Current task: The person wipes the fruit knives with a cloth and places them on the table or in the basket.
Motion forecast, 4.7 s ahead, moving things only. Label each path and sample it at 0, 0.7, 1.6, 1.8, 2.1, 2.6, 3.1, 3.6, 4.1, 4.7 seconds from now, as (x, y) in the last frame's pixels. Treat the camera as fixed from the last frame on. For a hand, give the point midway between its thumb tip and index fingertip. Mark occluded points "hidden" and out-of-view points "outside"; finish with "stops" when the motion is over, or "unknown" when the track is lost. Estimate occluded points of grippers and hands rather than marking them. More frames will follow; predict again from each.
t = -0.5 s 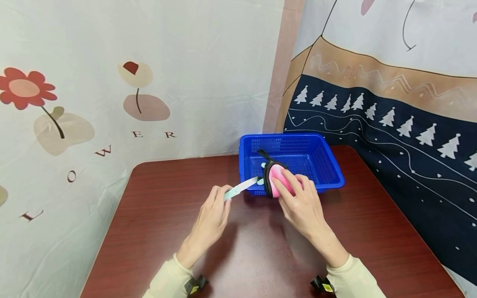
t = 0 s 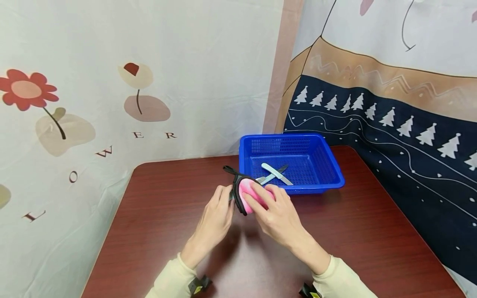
fruit knife with mint-green handle: (232, 195) (237, 194) (240, 188) (240, 187) (235, 194) (234, 196) (239, 192) (241, 190) (240, 190) (231, 198)
pink cloth with black trim: (248, 195) (257, 189) (283, 180) (277, 181) (254, 192) (253, 192) (265, 186) (277, 181) (276, 181) (249, 193)
right hand: (244, 200) (250, 195) (275, 186) (268, 189) (249, 198) (248, 197) (257, 191) (269, 188) (267, 189) (244, 198)

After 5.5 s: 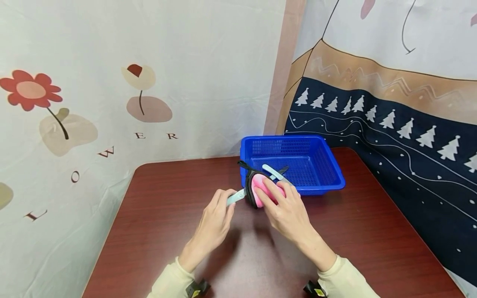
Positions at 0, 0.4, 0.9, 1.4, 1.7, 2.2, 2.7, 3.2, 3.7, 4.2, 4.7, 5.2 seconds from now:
fruit knife with mint-green handle: (239, 195) (243, 193) (239, 189) (238, 191) (230, 196) (236, 194) (241, 192) (240, 190) (236, 188) (241, 191) (234, 204) (244, 202)
pink cloth with black trim: (260, 189) (271, 185) (286, 181) (260, 190) (248, 196) (256, 190) (269, 185) (283, 181) (287, 183) (277, 187) (254, 201) (263, 192)
left hand: (228, 198) (228, 199) (223, 195) (225, 194) (226, 194) (226, 196) (227, 197) (225, 197) (225, 196) (231, 202) (235, 203) (237, 210)
right hand: (254, 194) (263, 192) (278, 188) (254, 197) (243, 201) (250, 196) (262, 192) (275, 189) (280, 191) (270, 195) (249, 207) (256, 199)

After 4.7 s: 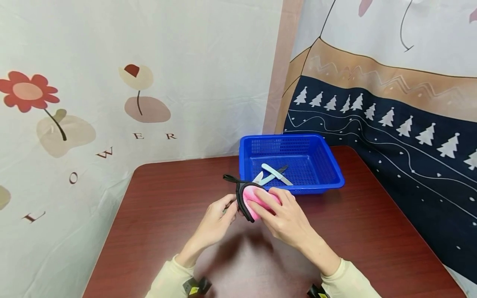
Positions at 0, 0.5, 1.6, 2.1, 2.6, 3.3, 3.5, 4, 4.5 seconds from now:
fruit knife with mint-green handle: (233, 204) (243, 201) (245, 195) (232, 203) (240, 201) (244, 199) (241, 195) (237, 194) (233, 204)
pink cloth with black trim: (253, 201) (261, 191) (280, 178) (251, 198) (257, 192) (275, 177) (282, 175) (262, 192) (253, 201)
right hand: (248, 207) (255, 198) (273, 185) (246, 203) (250, 198) (269, 185) (274, 182) (255, 199) (247, 206)

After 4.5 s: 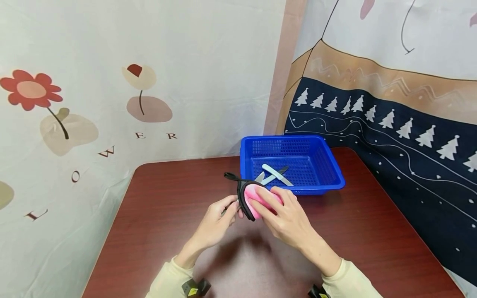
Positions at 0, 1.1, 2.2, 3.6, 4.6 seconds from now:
fruit knife with mint-green handle: (234, 204) (246, 197) (240, 203) (243, 196) (230, 207)
pink cloth with black trim: (254, 200) (282, 175) (256, 197) (285, 174) (251, 202)
right hand: (249, 206) (273, 183) (250, 203) (278, 182) (246, 207)

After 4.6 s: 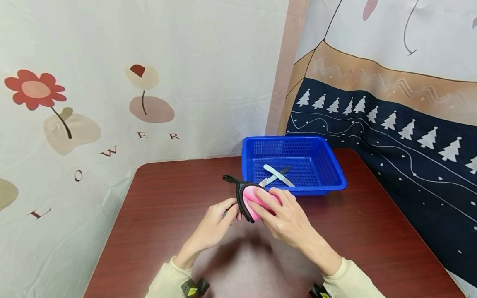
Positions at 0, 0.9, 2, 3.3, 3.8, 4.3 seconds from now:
fruit knife with mint-green handle: (232, 207) (249, 203) (253, 180) (294, 155) (288, 175) (288, 175)
pink cloth with black trim: (253, 202) (273, 187) (300, 199) (302, 214) (302, 214) (296, 217)
left hand: (234, 209) (236, 214) (240, 187) (280, 156) (283, 148) (269, 153)
right hand: (248, 207) (266, 194) (292, 205) (296, 220) (294, 220) (290, 223)

